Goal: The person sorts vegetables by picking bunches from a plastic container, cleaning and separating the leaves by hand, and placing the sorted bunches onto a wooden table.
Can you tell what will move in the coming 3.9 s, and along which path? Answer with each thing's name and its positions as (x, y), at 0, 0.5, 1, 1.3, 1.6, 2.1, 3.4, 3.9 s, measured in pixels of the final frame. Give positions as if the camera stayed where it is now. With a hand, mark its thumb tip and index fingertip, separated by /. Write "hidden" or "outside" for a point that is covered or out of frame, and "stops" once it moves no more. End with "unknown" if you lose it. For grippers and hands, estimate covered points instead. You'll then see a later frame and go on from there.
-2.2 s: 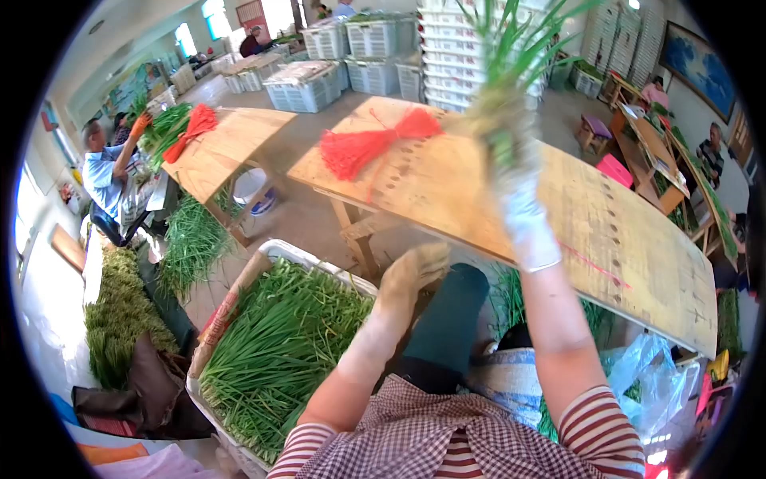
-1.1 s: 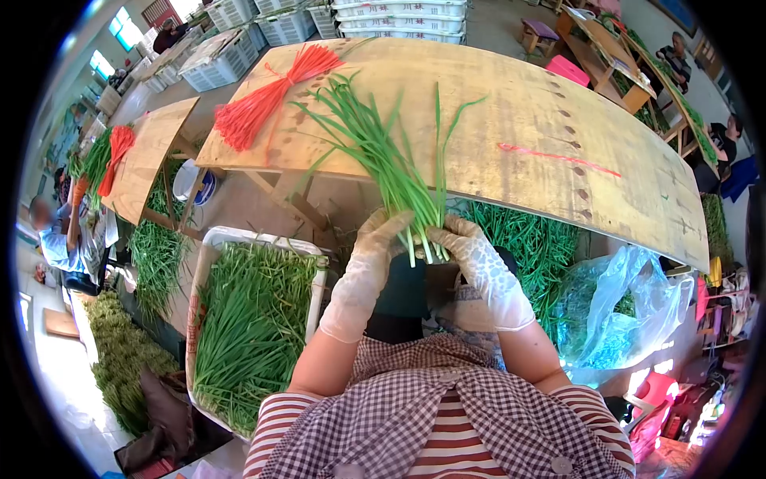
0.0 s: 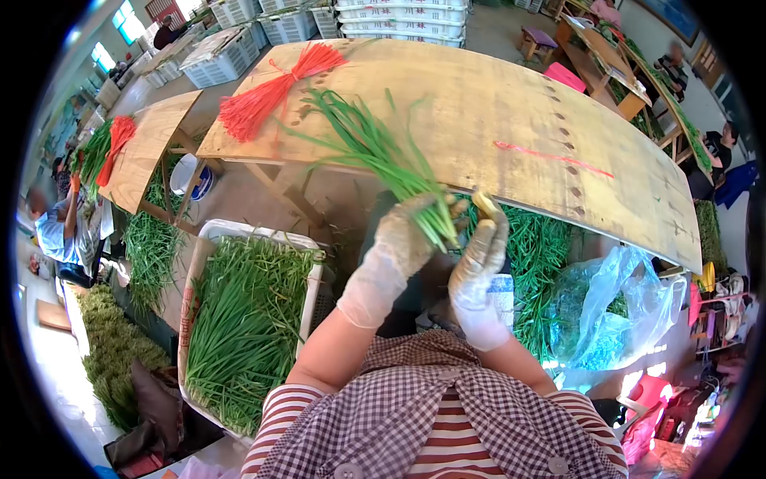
small bunch of green chives: (389, 165) (398, 172) (569, 64) (580, 83) (550, 118) (541, 137) stops
large bunch of green chives: hidden hidden hidden hidden hidden hidden (214, 380) (207, 366)
left hand: (431, 195)/(445, 188) (444, 222)/(455, 216) (500, 230)/(497, 198) (528, 164)/(532, 150) (540, 161)/(535, 162) (309, 300)/(291, 281) (220, 407)/(187, 405) (224, 402)/(211, 396)
right hand: (478, 221)/(475, 203) (426, 232)/(441, 202) (563, 112)/(565, 106) (573, 136)/(580, 131) (555, 150)/(562, 153) (421, 214)/(422, 181) (235, 386)/(201, 373) (221, 391)/(192, 373)

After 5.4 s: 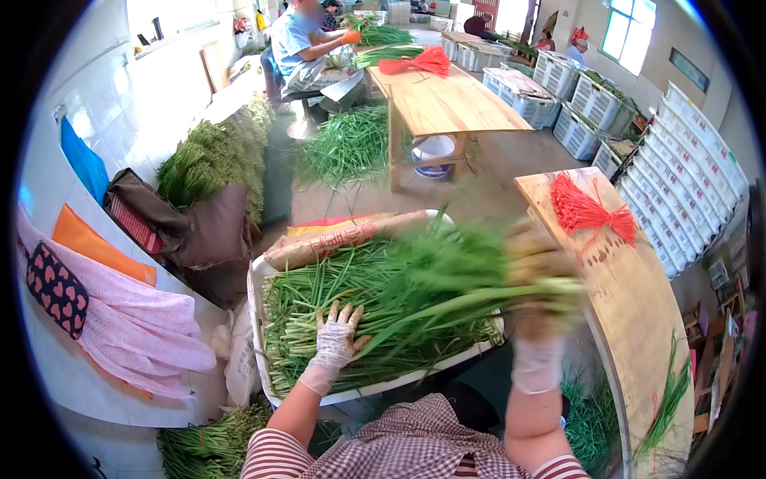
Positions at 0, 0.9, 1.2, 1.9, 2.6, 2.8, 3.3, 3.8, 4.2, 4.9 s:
large bunch of green chives: (473, 281) (744, 253) (661, 301) (634, 395) (713, 297) (717, 284) (663, 363) (626, 391) (578, 399) (562, 419)
left hand: (368, 338)/(360, 306) (376, 314)/(372, 289) (508, 337)/(516, 311) (615, 367)/(633, 379) (719, 323)/(726, 288) (727, 312)/(727, 270) (619, 420)/(645, 384) (637, 423)/(644, 400) (605, 391)/(603, 390) (583, 358)/(577, 372)

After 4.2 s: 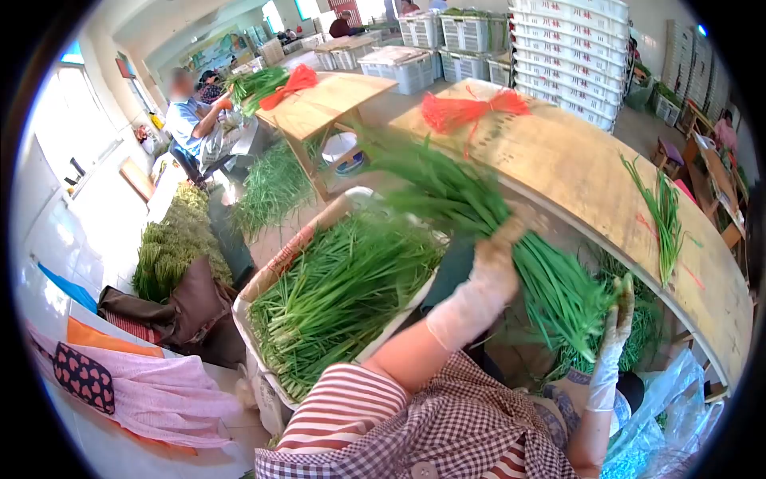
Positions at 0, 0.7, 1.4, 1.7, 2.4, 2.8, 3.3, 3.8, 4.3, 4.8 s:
large bunch of green chives: (503, 234) (538, 279) (531, 292) (529, 292) (527, 288) (526, 285) (532, 286) (522, 282) (520, 267) (531, 272)
left hand: (524, 210)/(523, 212) (505, 210)/(508, 224) (498, 221)/(503, 236) (499, 224)/(502, 239) (491, 217)/(495, 233) (494, 219)/(495, 233) (509, 215)/(509, 228) (490, 208)/(491, 223) (477, 202)/(474, 218) (484, 210)/(486, 227)
right hand: (613, 305)/(622, 279) (627, 312)/(616, 312) (594, 305)/(592, 290) (588, 316)/(586, 304) (598, 299)/(593, 298) (580, 309)/(582, 292) (593, 322)/(589, 295) (603, 321)/(619, 287) (595, 315)/(594, 306) (586, 310)/(581, 294)

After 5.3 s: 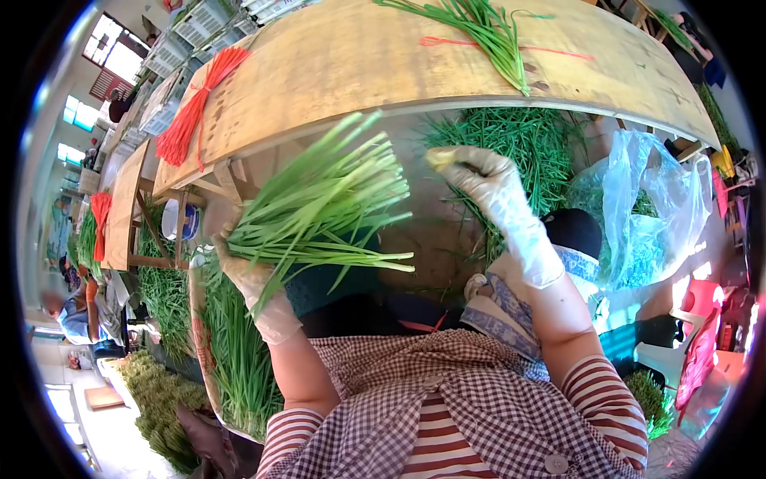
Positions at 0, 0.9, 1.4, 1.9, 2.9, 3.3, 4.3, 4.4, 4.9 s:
large bunch of green chives: (311, 213) (308, 212) (326, 208) (307, 207) (301, 209) (325, 208) (301, 201) (302, 201) (314, 198)
left hand: (213, 236)/(228, 232) (218, 236)/(231, 235) (227, 225)/(243, 227) (217, 235)/(227, 231) (208, 238)/(221, 229) (219, 222)/(235, 224) (207, 231)/(214, 221) (210, 230)/(216, 217) (206, 230)/(220, 229)
right hand: (442, 176)/(437, 158) (477, 145)/(483, 136) (399, 190)/(415, 162) (471, 153)/(473, 142) (440, 166)/(432, 164) (393, 215)/(397, 203) (400, 210)/(402, 181) (407, 202)/(406, 184) (384, 201)/(374, 214)

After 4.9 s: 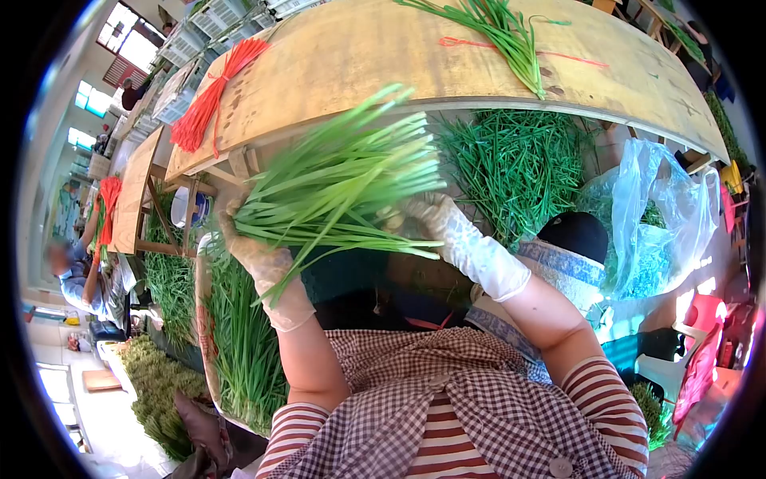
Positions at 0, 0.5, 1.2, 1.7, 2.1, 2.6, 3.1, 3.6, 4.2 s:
large bunch of green chives: (329, 189) (296, 186) (313, 177) (333, 174) (310, 191) (336, 197) (316, 198) (325, 199) (338, 199)
left hand: (219, 214)/(233, 214) (201, 223)/(218, 212) (215, 208)/(224, 196) (239, 198)/(237, 182) (208, 221)/(224, 202) (233, 215)/(251, 199) (223, 220)/(235, 208) (228, 214)/(243, 206) (242, 213)/(253, 206)
right hand: (399, 195)/(388, 207) (426, 203)/(418, 195) (401, 231)/(387, 228) (354, 275)/(339, 262) (443, 166)/(434, 160) (411, 218)/(400, 202) (481, 151)/(478, 141) (420, 202)/(418, 184) (448, 176)/(444, 164)

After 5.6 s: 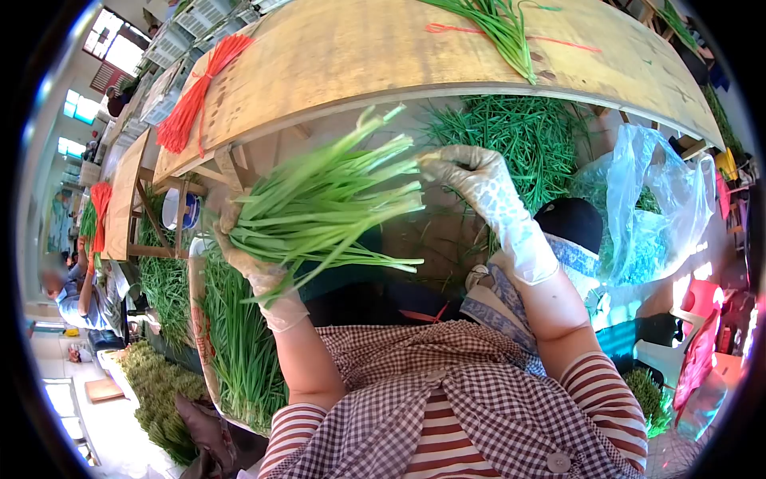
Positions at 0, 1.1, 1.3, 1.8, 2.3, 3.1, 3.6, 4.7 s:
large bunch of green chives: (314, 206) (331, 209) (315, 215) (332, 218) (335, 221) (336, 231) (310, 240) (316, 225)
left hand: (219, 220)/(229, 228) (226, 213)/(235, 220) (221, 225)/(231, 230) (229, 219)/(242, 227) (234, 218)/(246, 227) (232, 209)/(242, 224) (202, 227)/(213, 242) (209, 228)/(220, 237)
right hand: (429, 171)/(427, 165) (468, 142)/(463, 131) (473, 153)/(476, 117) (416, 195)/(410, 176) (415, 202)/(411, 183) (420, 217)/(417, 210) (485, 151)/(473, 127) (421, 207)/(409, 194)

